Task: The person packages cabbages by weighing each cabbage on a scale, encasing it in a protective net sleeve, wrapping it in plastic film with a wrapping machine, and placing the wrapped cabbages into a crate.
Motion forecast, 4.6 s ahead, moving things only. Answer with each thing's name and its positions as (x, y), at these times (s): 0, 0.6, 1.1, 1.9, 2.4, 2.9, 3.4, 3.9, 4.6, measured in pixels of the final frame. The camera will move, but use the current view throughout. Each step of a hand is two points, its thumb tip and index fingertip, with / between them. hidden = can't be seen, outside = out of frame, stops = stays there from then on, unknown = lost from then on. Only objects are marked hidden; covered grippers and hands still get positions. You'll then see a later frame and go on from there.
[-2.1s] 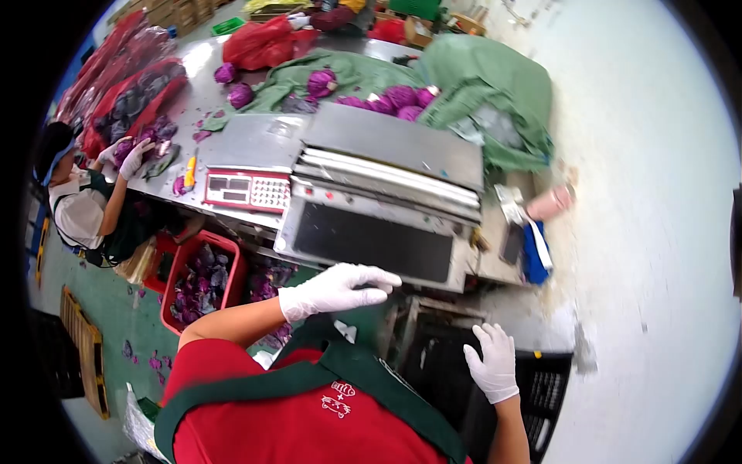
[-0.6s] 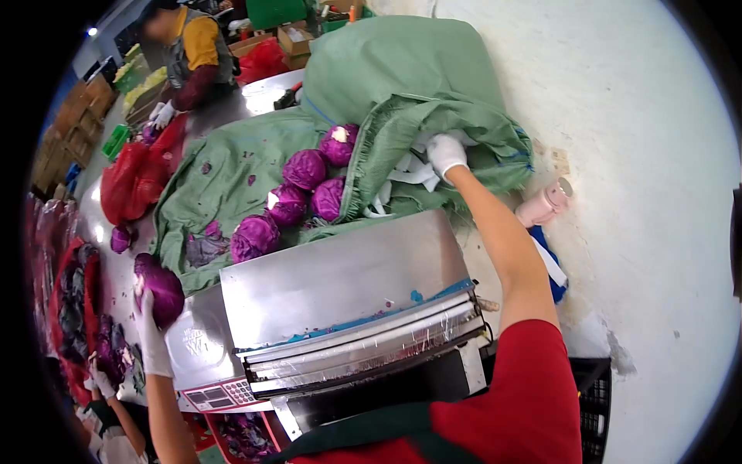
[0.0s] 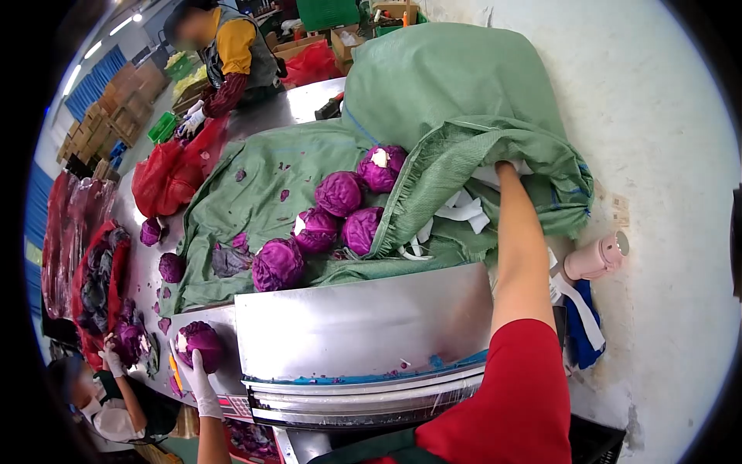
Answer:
white foam net sleeve: hidden hidden hidden (544, 302) (592, 282) outside outside outside (180, 461)
left hand: (194, 350)/(173, 339) (190, 352)/(175, 346) (188, 352)/(173, 347) (189, 366)/(171, 354) (220, 446)/(217, 434) outside outside outside/(254, 463) (181, 412)/(190, 414)
right hand: (491, 143)/(507, 133) (496, 153)/(511, 143) (501, 167)/(512, 163) (542, 286)/(541, 258) (591, 264)/(580, 262) outside outside outside/(244, 460) (242, 432)/(245, 427)

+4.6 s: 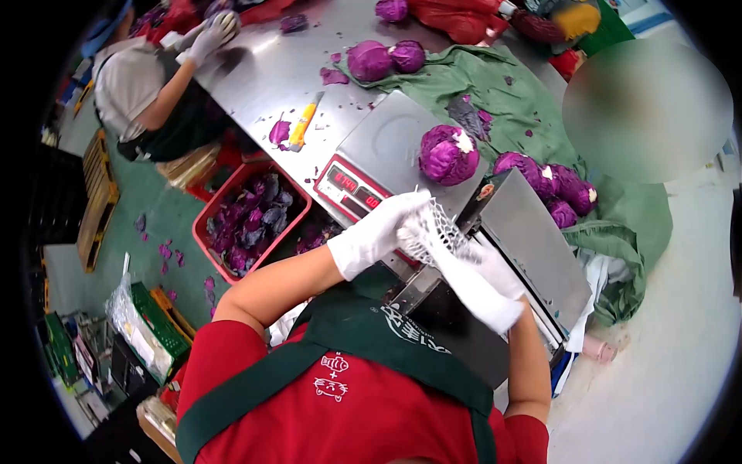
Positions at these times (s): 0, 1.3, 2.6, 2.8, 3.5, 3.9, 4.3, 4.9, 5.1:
purple cabbage: (449, 154) (442, 298) (575, 298) (580, 296) (580, 296) (580, 296) (565, 274) (488, 354) (486, 355)
white foam net sleeve: (454, 261) (461, 313) (591, 319) (595, 319) (595, 319) (595, 319) (583, 284) (503, 360) (499, 362)
clear plastic film: hidden hidden hidden hidden hidden (528, 316) (573, 292) (501, 351) (497, 353)
left hand: (429, 194)/(434, 206) (428, 227)/(451, 236) (570, 270)/(572, 252) (521, 253)/(539, 246) (477, 243)/(501, 241) (509, 282)/(522, 286) (555, 286)/(599, 254) (513, 336)/(496, 353) (469, 370)/(477, 344)
right hand: (454, 262)/(454, 259) (497, 280)/(478, 272) (587, 293)/(583, 282) (590, 326)/(591, 319) (587, 346)/(595, 334) (551, 339)/(551, 337) (595, 290)/(607, 273) (508, 373)/(493, 356) (511, 371)/(494, 362)

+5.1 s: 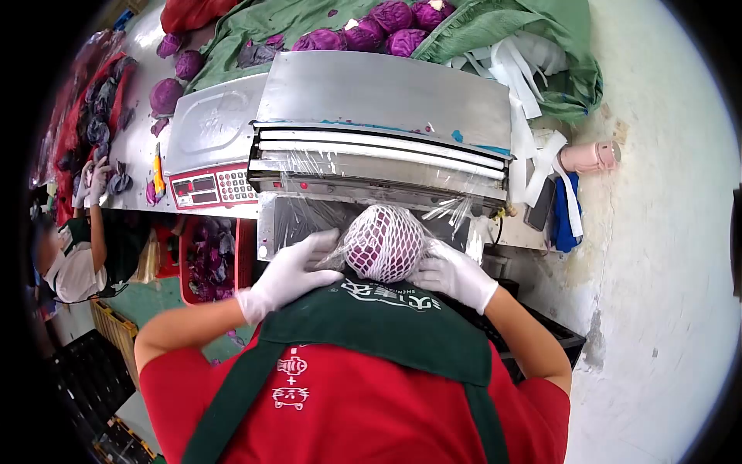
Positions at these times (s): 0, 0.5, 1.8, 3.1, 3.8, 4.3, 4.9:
purple cabbage: (384, 242) (376, 284) (552, 398) hidden hidden hidden hidden
purple cabbage: (167, 96) (167, 96) hidden (168, 96) (198, 123) (196, 132) (184, 141)
white foam net sleeve: (384, 242) (377, 287) (555, 402) hidden hidden hidden hidden
white foam net sleeve: hidden hidden hidden hidden (523, 153) (565, 139) (312, 213)
clear plastic film: (386, 232) (376, 289) (554, 400) hidden hidden hidden hidden
left hand: (336, 275)/(335, 237) (308, 275)/(317, 283) (488, 329)/(495, 320) (146, 98)/(151, 89) (191, 129)/(170, 120) (187, 140)/(156, 142) (228, 176)/(224, 157)
right hand: (432, 244)/(415, 244) (434, 278)/(433, 293) (546, 392)/(564, 391) (564, 188)/(561, 189) (516, 121)/(515, 120) (602, 92)/(609, 90) (269, 186)/(276, 180)

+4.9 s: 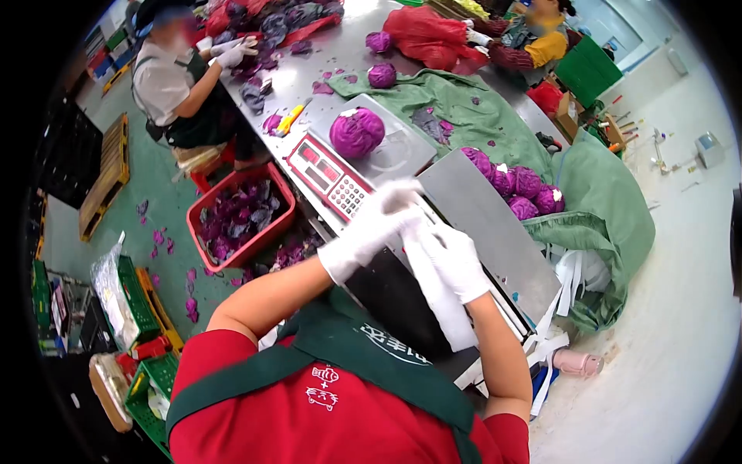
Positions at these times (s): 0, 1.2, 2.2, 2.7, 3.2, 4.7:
purple cabbage: (357, 132) (357, 132) (357, 237) (527, 252) (508, 249) (492, 298)
white foam net sleeve: (437, 278) (361, 119) (357, 242) (527, 252) (504, 253) (490, 300)
left hand: (415, 208)/(418, 193) (329, 105)/(322, 109) (347, 153)/(371, 174) (537, 210)/(538, 206) (516, 222)/(515, 221) (518, 261)/(488, 288)
right hand: (425, 238)/(425, 237) (392, 107)/(397, 114) (413, 232)/(396, 228) (565, 242)/(550, 231) (542, 246)/(534, 239) (499, 328)/(495, 295)

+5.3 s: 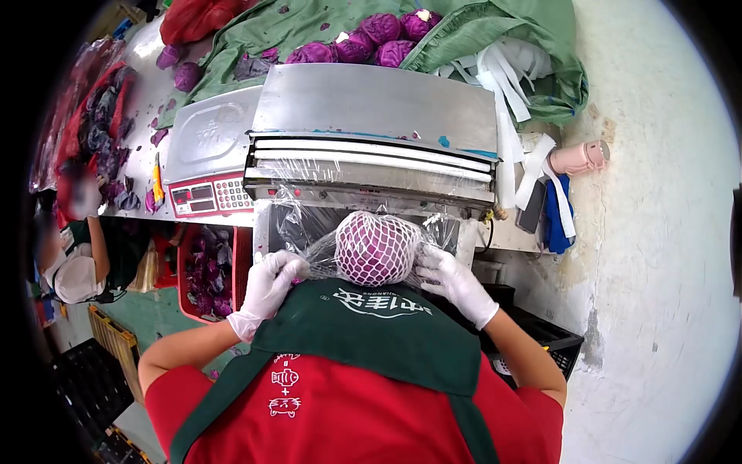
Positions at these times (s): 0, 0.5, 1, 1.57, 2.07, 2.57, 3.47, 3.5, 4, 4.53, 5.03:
purple cabbage: (376, 248) (365, 285) (331, 317) (388, 377) (497, 389) (526, 376) hidden hidden hidden hidden hidden
purple cabbage: (188, 77) (188, 77) (188, 77) (188, 77) (188, 77) (188, 77) (184, 76) (182, 76) (191, 124) (210, 119) (206, 122)
white foam net sleeve: (377, 248) (365, 285) (331, 317) (388, 377) (497, 389) (526, 376) hidden hidden hidden hidden hidden
white foam net sleeve: hidden hidden hidden hidden hidden hidden hidden hidden hidden (511, 129) (557, 160)
clear plastic film: (369, 239) (366, 287) (333, 311) (390, 376) (497, 389) (526, 376) hidden hidden hidden hidden hidden
left hand: (301, 260)/(305, 258) (334, 288)/(341, 287) (300, 272)/(315, 273) (427, 317)/(443, 301) (450, 317)/(452, 312) (253, 190)/(258, 178) (186, 68)/(174, 68) (181, 66)/(174, 70) (184, 119)/(176, 117) (222, 125)/(201, 102) (193, 126)/(197, 124)
right hand: (429, 265)/(417, 258) (397, 295)/(401, 300) (320, 270)/(305, 269) (419, 393)/(426, 345) (517, 402)/(508, 385) (515, 369)/(524, 365) (548, 259)/(550, 262) (548, 257)/(551, 259) (550, 201)/(551, 199) (506, 136)/(512, 134) (563, 132)/(562, 128)

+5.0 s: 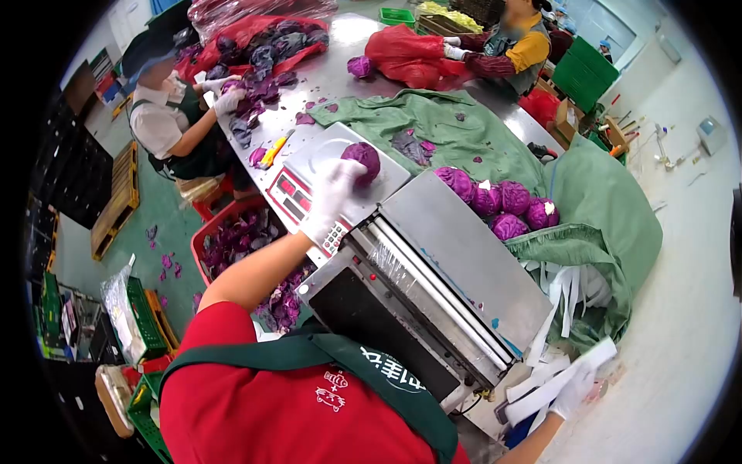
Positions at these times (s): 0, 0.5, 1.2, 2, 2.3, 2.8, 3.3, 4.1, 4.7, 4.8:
purple cabbage: (361, 164) (361, 164) (361, 164) (373, 178) (314, 175) (333, 255) (490, 271) (475, 277) stops
white foam net sleeve: (561, 380) (445, 365) (345, 237) (366, 175) (312, 184) (334, 262) (484, 272) (476, 281) stops
left hand: (357, 167)/(359, 167) (425, 288)/(427, 281) (337, 214)/(343, 218) (343, 177)/(360, 184) (299, 156)/(329, 166) (333, 205)/(344, 210) (499, 234)/(500, 241) (488, 246)/(481, 250) (410, 268)/(427, 269) (413, 273)/(415, 269)
right hand: (580, 362)/(581, 359) (455, 312)/(434, 305) (365, 235)/(377, 225) (374, 144)/(383, 161) (346, 162)/(344, 164) (379, 257)/(349, 243) (525, 258)/(508, 256) (511, 270)/(496, 275) (487, 350)/(488, 349) (487, 359)/(488, 360)

